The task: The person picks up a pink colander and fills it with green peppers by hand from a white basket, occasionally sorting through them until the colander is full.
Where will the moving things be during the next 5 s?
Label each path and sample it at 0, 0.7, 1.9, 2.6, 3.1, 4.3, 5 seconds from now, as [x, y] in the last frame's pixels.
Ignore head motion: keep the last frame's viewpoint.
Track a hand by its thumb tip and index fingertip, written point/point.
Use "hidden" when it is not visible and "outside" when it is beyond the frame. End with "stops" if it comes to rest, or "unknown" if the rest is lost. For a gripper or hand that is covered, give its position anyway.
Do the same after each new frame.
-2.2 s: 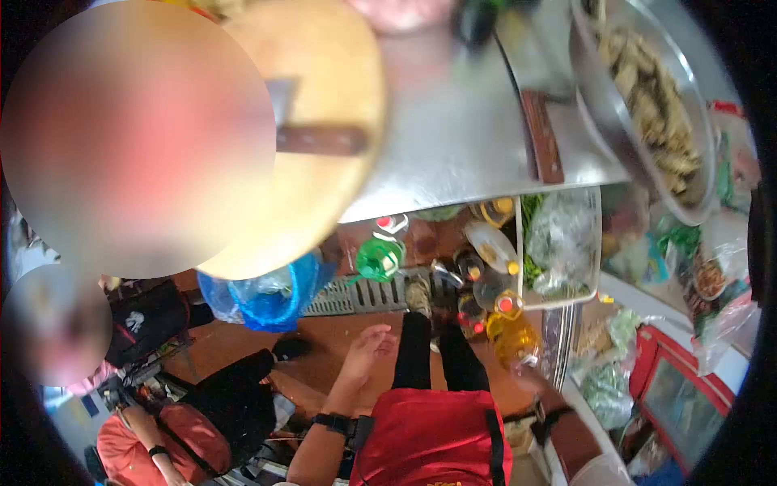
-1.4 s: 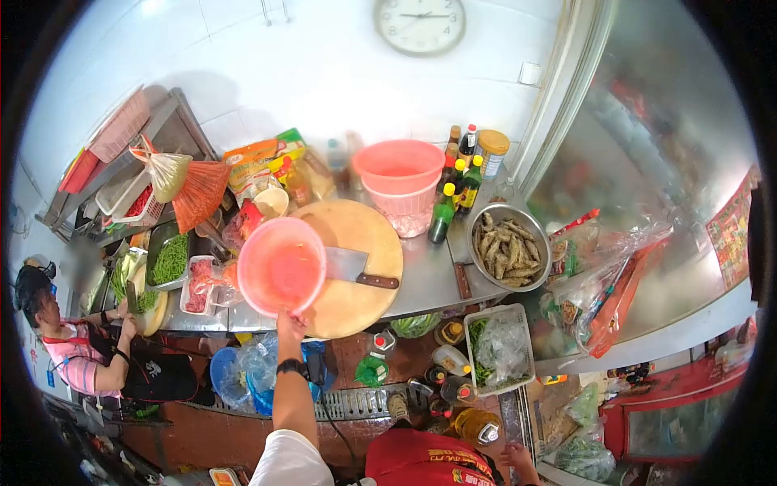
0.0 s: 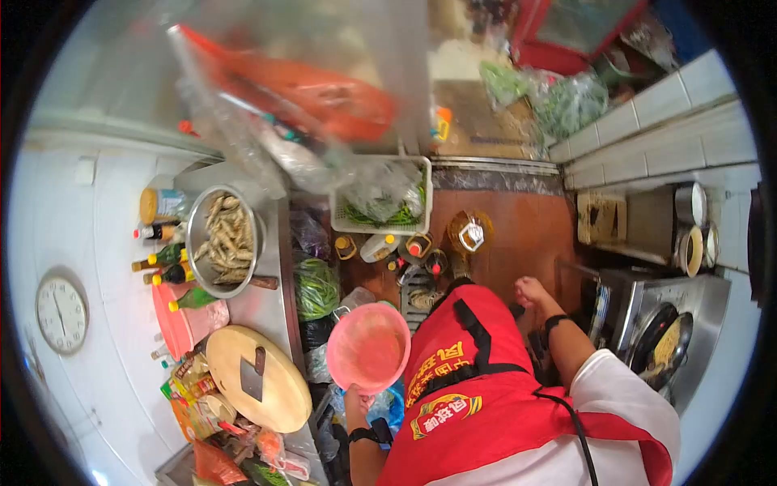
pink colander: [369, 349] [358, 314] [342, 323] [347, 300] [331, 250] [353, 247] [322, 245]
clear plastic bag: [384, 188] [384, 188] [384, 188] [384, 188] [379, 189] [354, 177] hidden
long straight green pepper: hidden hidden hidden hidden hidden [372, 213] [327, 257]
left hand: [359, 384]/[360, 384] [338, 344]/[340, 344] [346, 355]/[350, 351] [355, 331]/[358, 329] [336, 287]/[335, 281] [343, 276]/[346, 274] [331, 280]/[330, 276]
right hand: [517, 282]/[517, 289] [491, 320]/[488, 320] [465, 298]/[464, 299] [435, 267]/[436, 266] [398, 215]/[400, 202] [379, 196]/[375, 185] [360, 199]/[358, 193]

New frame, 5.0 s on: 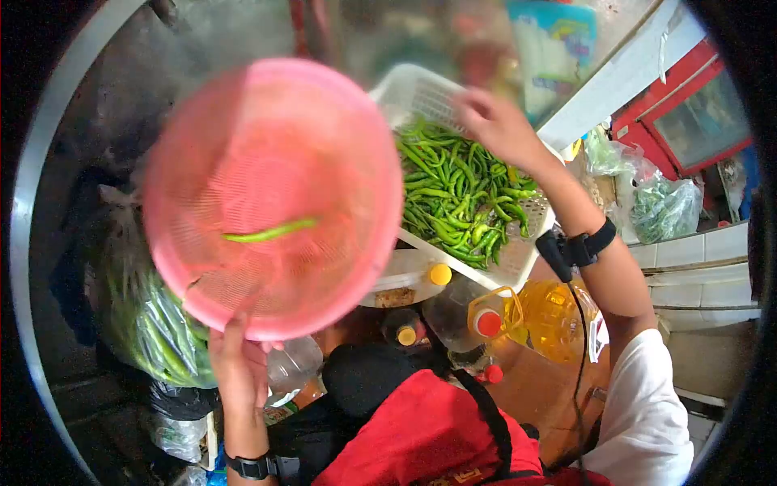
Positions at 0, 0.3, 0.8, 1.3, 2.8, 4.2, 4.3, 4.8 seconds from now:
pink colander: [273, 198] [254, 178] [269, 176] [268, 193] [325, 251] [279, 278] [282, 270] [292, 263]
long straight green pepper: [270, 232] [266, 227] [278, 225] [277, 237] [321, 298] [291, 321] [296, 315] [279, 310]
slender green pepper: hidden hidden hidden hidden hidden [337, 332] outside hidden
left hand: [245, 314]/[249, 298] [232, 291]/[226, 274] [226, 286]/[228, 269] [212, 294]/[222, 282] [231, 329]/[228, 303] [251, 312]/[242, 289] [252, 310]/[236, 283] [192, 346]/[193, 329]
right hand: [462, 123]/[457, 113] [469, 189]/[473, 163] [443, 184]/[450, 153] [457, 146]/[455, 134] [498, 162]/[494, 145] [390, 379]/[370, 341] outside [538, 151]/[529, 147]

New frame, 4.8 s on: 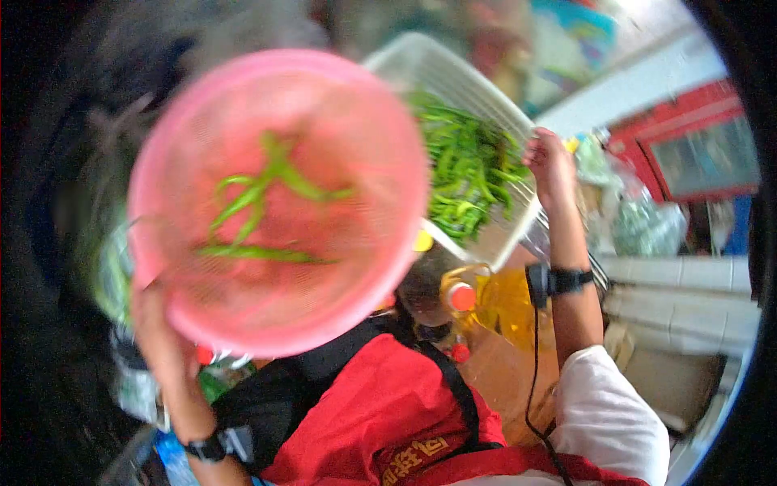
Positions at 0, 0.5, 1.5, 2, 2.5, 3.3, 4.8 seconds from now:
pink colander: [279, 203] [234, 131] [248, 141] [246, 139] [247, 142] [252, 150] [261, 149]
long straight green pepper: [257, 253] [226, 188] [233, 193] [232, 192] [231, 190] hidden hidden
yellowish green pepper: [508, 155] [508, 155] [518, 163] [523, 168] [506, 164] [527, 138] [467, 194]
left hand: [159, 283]/[162, 265] [130, 219]/[140, 205] [130, 211]/[144, 203] [131, 212]/[148, 201] [133, 208]/[149, 196] [133, 209]/[146, 197] [140, 208]/[152, 195]
right hand: [543, 137]/[535, 133] [502, 194]/[508, 177] [501, 153]/[508, 148] [510, 141]/[510, 146] [516, 139]/[496, 142] [517, 140]/[519, 142] [485, 161]/[499, 133]

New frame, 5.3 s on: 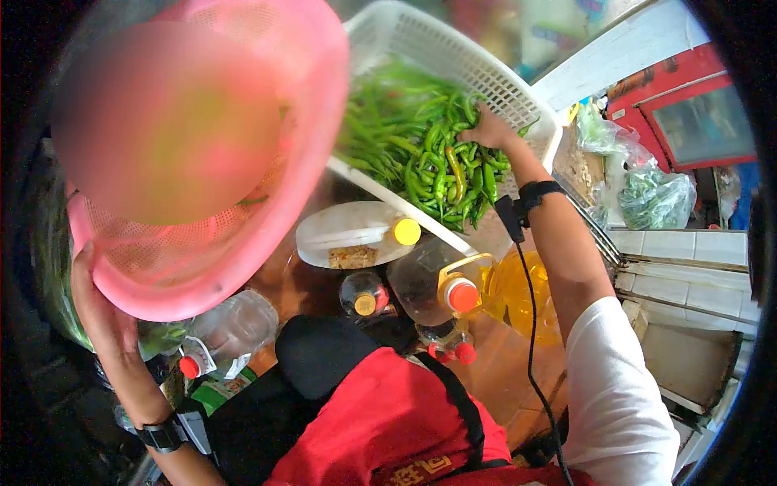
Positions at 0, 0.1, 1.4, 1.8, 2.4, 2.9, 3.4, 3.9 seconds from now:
pink colander: [204, 156] [210, 158] [233, 177] [319, 185] [314, 194] [311, 196] [313, 196] [314, 204]
long straight green pepper: hidden [194, 204] [218, 228] [299, 234] hidden hidden hidden hidden
handful of green peppers: hidden hidden [518, 122] [321, 138] [321, 171] [315, 175] [308, 173] [309, 182]
long curved green pepper: hidden hidden [550, 210] [395, 266] [397, 251] [367, 231] [361, 163] hidden
left hand: [84, 243]/[98, 221] [86, 247]/[100, 225] [124, 251]/[124, 220] [220, 242]/[223, 225] [226, 262]/[237, 239] [225, 262]/[245, 250] [227, 261]/[245, 248] [233, 271]/[248, 257]
right hand: [460, 136]/[478, 101] [462, 139]/[477, 104] [536, 96]/[501, 80] [356, 126]/[338, 90] [418, 216]/[414, 198] [425, 191]/[420, 201] [436, 138]/[410, 152] [355, 213]/[348, 189]

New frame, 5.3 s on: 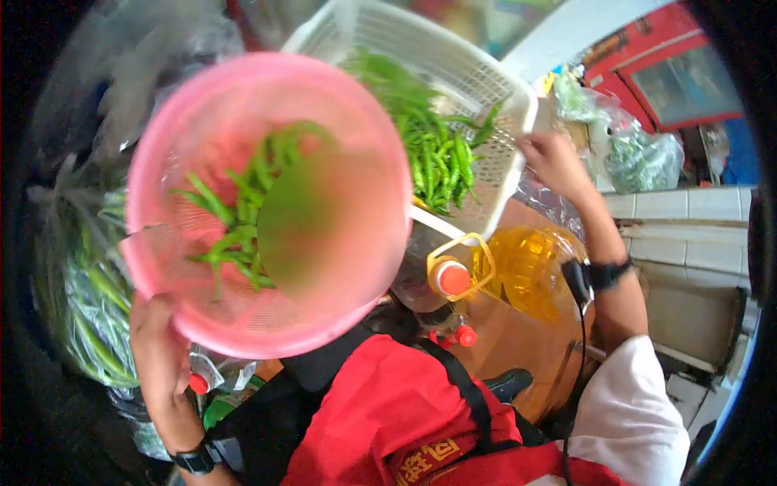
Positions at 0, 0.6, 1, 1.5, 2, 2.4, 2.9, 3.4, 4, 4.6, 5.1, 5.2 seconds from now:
pink colander: [267, 204] [223, 178] [275, 187] [304, 180] [205, 157] [209, 164] [210, 165] [212, 166] [193, 153] [173, 176] [138, 174] [137, 170]
handful of green peppers: [270, 164] [234, 144] [285, 154] hidden hidden hidden hidden hidden hidden hidden hidden hidden
long curved green pepper: hidden [240, 180] [295, 195] hidden hidden hidden hidden hidden hidden hidden hidden hidden
handful of green peppers: hidden [476, 142] [508, 123] [353, 150] [222, 156] [222, 165] [224, 168] [225, 174] [205, 151] [184, 169] [139, 149] [141, 145]
handful of green peppers: hidden hidden hidden hidden hidden hidden hidden [424, 129] [421, 95] [428, 52] [377, 69] [387, 48]
left hand: [164, 294]/[169, 269] [138, 284]/[143, 262] [186, 271]/[189, 244] [207, 260]/[211, 236] [129, 270]/[136, 251] [130, 274]/[138, 255] [131, 272]/[140, 255] [134, 271]/[141, 256] [121, 267]/[130, 246] [104, 289]/[108, 269] [75, 292]/[81, 265] [73, 287]/[78, 262]
right hand: [525, 149]/[523, 154] [460, 144]/[466, 144] [518, 114]/[490, 98] [410, 111]/[381, 88] [424, 186]/[439, 155] [462, 145]/[461, 136] [435, 138]/[451, 129] [418, 147]/[433, 121] [427, 103]/[420, 88] [418, 72]/[420, 62] [386, 79]/[389, 60] [381, 66]/[383, 53]

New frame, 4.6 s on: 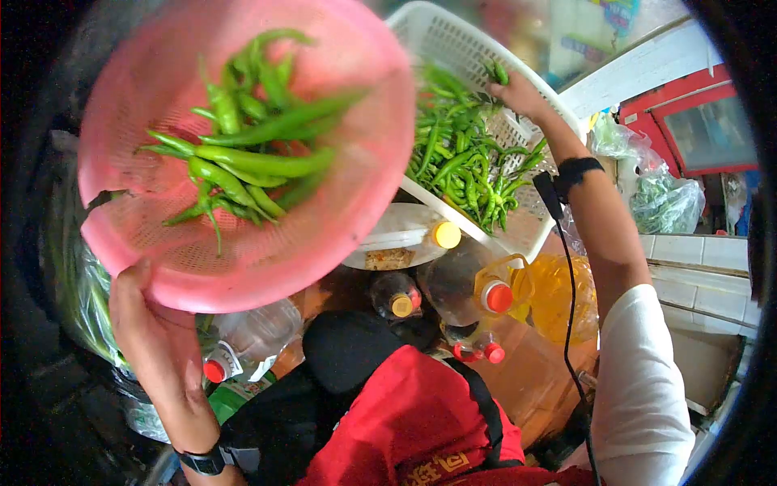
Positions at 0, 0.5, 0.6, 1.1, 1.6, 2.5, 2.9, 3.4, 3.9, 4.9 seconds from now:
pink colander: [246, 148] [202, 138] [202, 133] [202, 129] [196, 121] [262, 131] [176, 157] [147, 170] [151, 178] [150, 183]
handful of green peppers: [261, 143] [207, 110] [212, 106] [208, 99] [207, 97] hidden hidden hidden hidden hidden
handful of green peppers: [497, 74] [443, 81] [456, 63] [439, 63] [421, 64] [267, 99] [157, 110] [128, 134] [128, 138] [129, 142]
handful of green peppers: hidden hidden hidden hidden hidden hidden hidden [464, 118] [468, 90] [369, 106]
left hand: [140, 263]/[146, 240] [99, 261]/[110, 230] [97, 255]/[107, 226] [98, 244]/[106, 218] [97, 245]/[104, 221] [154, 236]/[164, 218] [74, 314]/[86, 277] [67, 335]/[74, 297] [71, 341]/[84, 301] [73, 344]/[80, 308]
right hand: [485, 92]/[486, 83] [451, 93]/[455, 75] [449, 80]/[450, 66] [424, 86]/[421, 68] [412, 79]/[421, 70] outside [450, 87]/[450, 80] [468, 125]/[469, 117] [483, 116]/[471, 90] [373, 121]/[377, 101]

